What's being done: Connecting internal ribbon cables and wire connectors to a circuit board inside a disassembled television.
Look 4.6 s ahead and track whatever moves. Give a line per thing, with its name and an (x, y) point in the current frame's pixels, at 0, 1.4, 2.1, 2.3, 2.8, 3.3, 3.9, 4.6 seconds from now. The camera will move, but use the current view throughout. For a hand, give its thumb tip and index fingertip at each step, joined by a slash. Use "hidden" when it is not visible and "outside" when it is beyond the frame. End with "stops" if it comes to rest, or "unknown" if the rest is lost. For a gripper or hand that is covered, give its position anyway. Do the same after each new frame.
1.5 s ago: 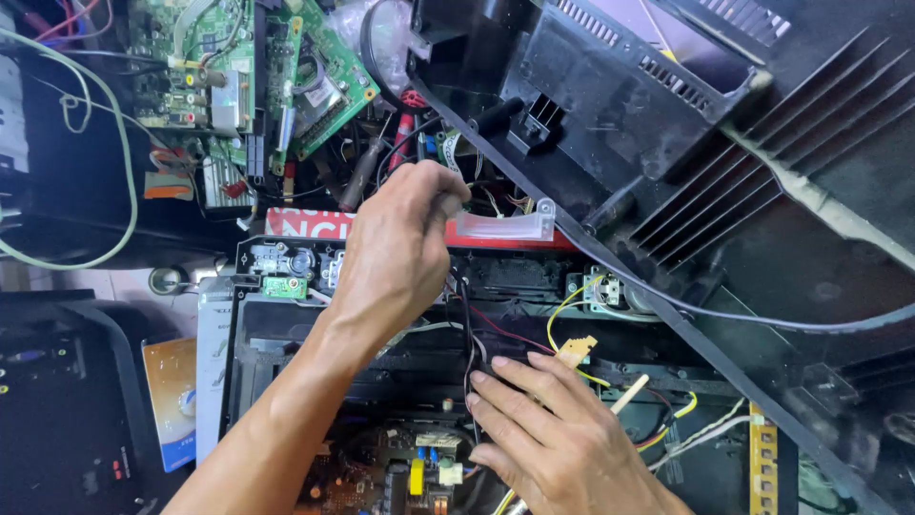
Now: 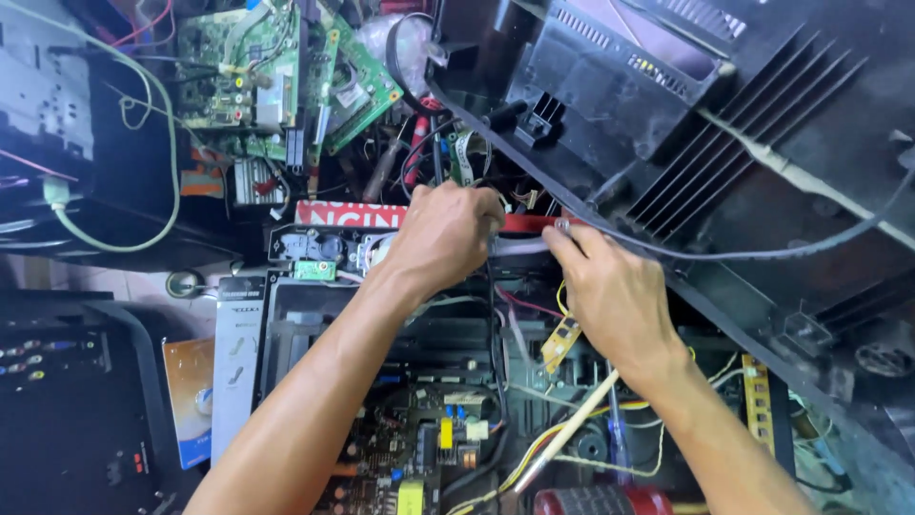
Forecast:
left hand: (484, 220)/(497, 230) (528, 337)/(486, 316) (515, 335)/(488, 323) (515, 336)/(487, 319) (519, 329)/(489, 315) (519, 343)/(482, 328) (513, 325)/(479, 324) (513, 317)/(481, 320)
right hand: (568, 260)/(549, 240) (581, 275)/(545, 242) (578, 269)/(543, 242) (577, 271)/(546, 249) (564, 263)/(541, 249) (561, 258)/(545, 253) (571, 270)/(535, 240) (573, 276)/(535, 246)

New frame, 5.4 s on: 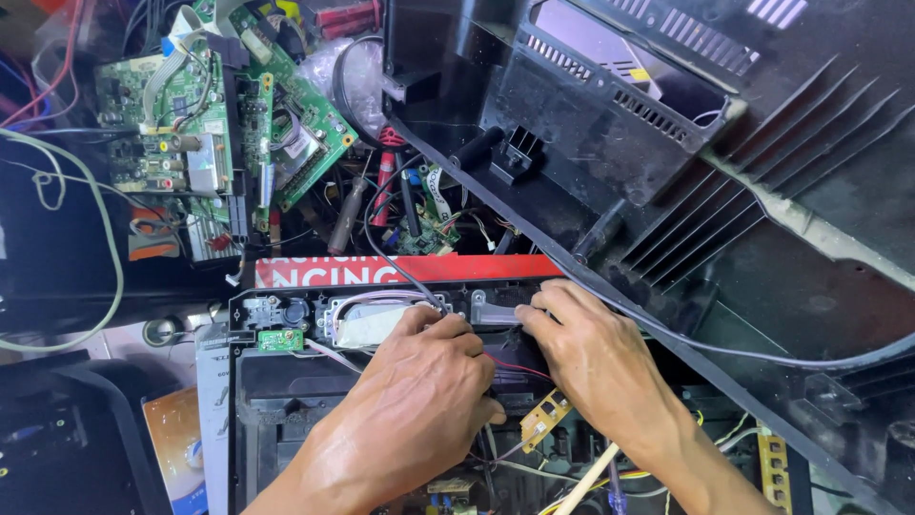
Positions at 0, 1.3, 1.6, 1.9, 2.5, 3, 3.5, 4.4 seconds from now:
translucent plastic bracket: (506, 315) (525, 298) (521, 298) (507, 306) (659, 350) (528, 310) (514, 321) (505, 317)
left hand: (492, 399)/(459, 404) (503, 403)/(457, 408) (502, 406)/(458, 408) (510, 415)/(462, 404) (518, 415)/(463, 396) (505, 464)/(554, 420) (496, 397)/(509, 413) (478, 308)/(475, 311)
right hand: (543, 330)/(525, 318) (535, 320)/(535, 303) (540, 320)/(531, 300) (554, 327)/(526, 310) (644, 328)/(650, 319) (567, 312)/(548, 302) (555, 337)/(539, 333) (543, 330)/(538, 334)

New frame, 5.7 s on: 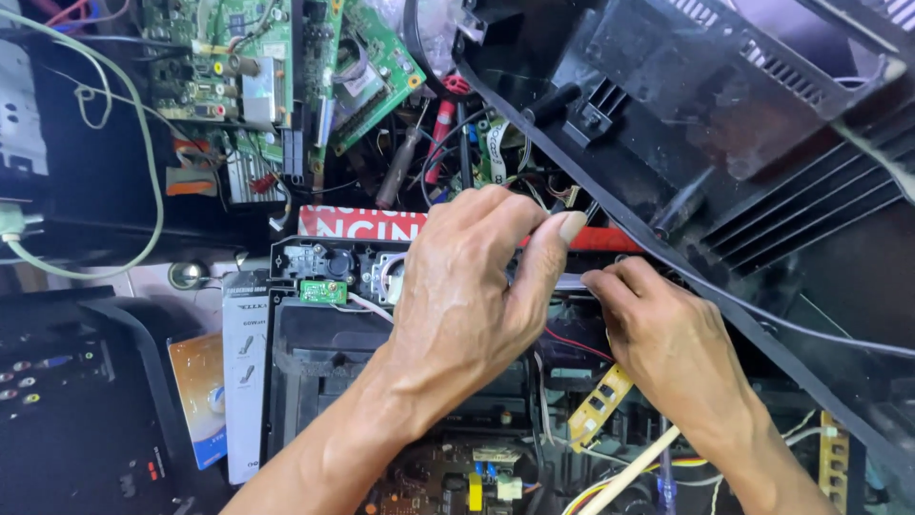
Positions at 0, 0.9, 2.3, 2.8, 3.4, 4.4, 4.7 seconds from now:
translucent plastic bracket: (570, 282) (569, 277) (569, 306) (554, 297) stops
left hand: (573, 220)/(532, 260) (533, 268)/(528, 266) (534, 296)/(517, 290) (526, 288)/(512, 297) (546, 303)/(521, 306) (539, 284)/(510, 297) (542, 289)/(511, 301)
right hand: (617, 305)/(592, 283) (610, 294)/(602, 286) (602, 310)/(588, 298) (591, 300)/(576, 288) (595, 301)/(589, 303) (590, 298)/(579, 291) (600, 302)/(576, 286)

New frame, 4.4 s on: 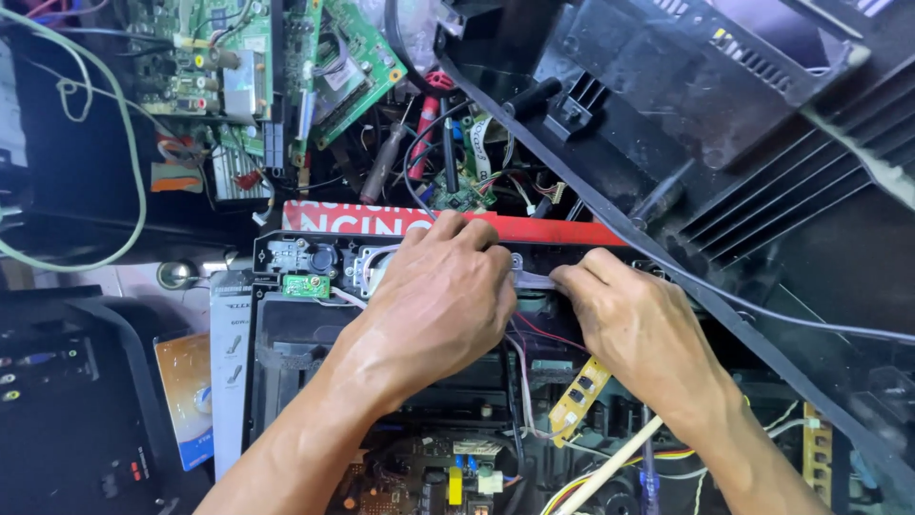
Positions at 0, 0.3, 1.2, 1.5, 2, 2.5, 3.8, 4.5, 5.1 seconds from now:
translucent plastic bracket: (535, 280) (537, 279) (545, 278) (548, 266) (553, 259) (575, 260) (575, 278) (576, 261) (568, 275)
left hand: (516, 269)/(489, 284) (519, 275)/(489, 288) (532, 323)/(498, 318) (531, 326)/(501, 309) (518, 316)/(500, 317) (551, 277)/(543, 260) (542, 282)/(528, 296) (546, 274)/(523, 289) (528, 297)/(529, 300)
right hand: (569, 285)/(559, 279) (578, 289)/(556, 274) (575, 295)/(567, 278) (577, 290)/(561, 254) (545, 365)/(545, 375) (527, 402)/(525, 374) (535, 430)/(534, 429) (535, 401)/(530, 408) (535, 399)/(529, 404)

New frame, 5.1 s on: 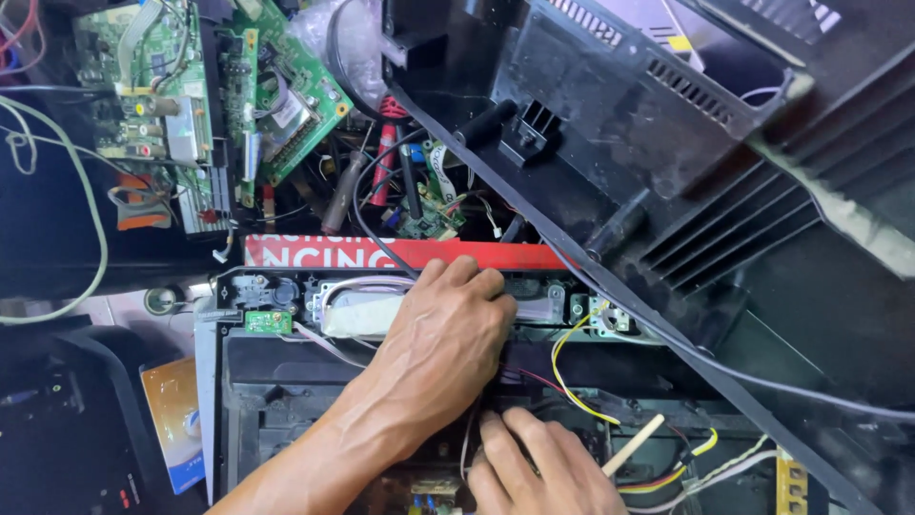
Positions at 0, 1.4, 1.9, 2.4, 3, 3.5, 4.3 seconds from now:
translucent plastic bracket: (532, 309) (527, 321) (498, 320) (504, 329) (508, 327) (511, 333) (508, 343)
left hand: (492, 333)/(493, 336) (486, 327)/(501, 324) (452, 292)/(459, 292) (483, 317)/(458, 310) (481, 333)/(458, 313) (469, 321)/(464, 296) (484, 339)/(470, 295)
right hand: (486, 451)/(485, 451) (555, 347)/(543, 302) (549, 332)/(540, 326) (550, 330)/(544, 328) (543, 326)/(545, 329) (540, 332)/(543, 332) (546, 359)/(530, 340)

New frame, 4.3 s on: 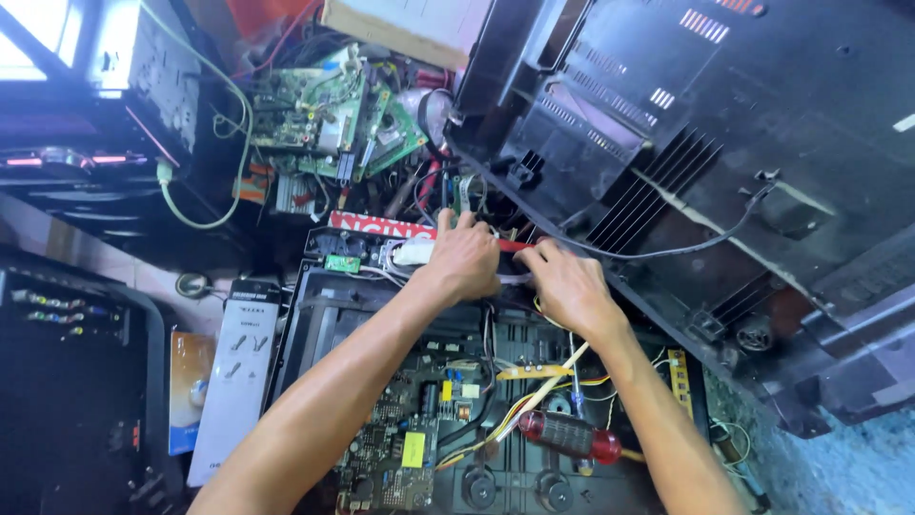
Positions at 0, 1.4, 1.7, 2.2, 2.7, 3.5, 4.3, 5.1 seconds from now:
left hand: (495, 280)/(485, 257) (492, 277)/(484, 260) (489, 280)/(483, 266) (491, 282)/(483, 266) (487, 277)/(480, 270) (487, 279)/(481, 270) (487, 278)/(489, 265) (490, 283)/(492, 279)
right hand: (538, 278)/(527, 270) (553, 280)/(538, 276) (552, 282)/(538, 280) (549, 282)/(534, 277) (547, 280)/(535, 279) stops

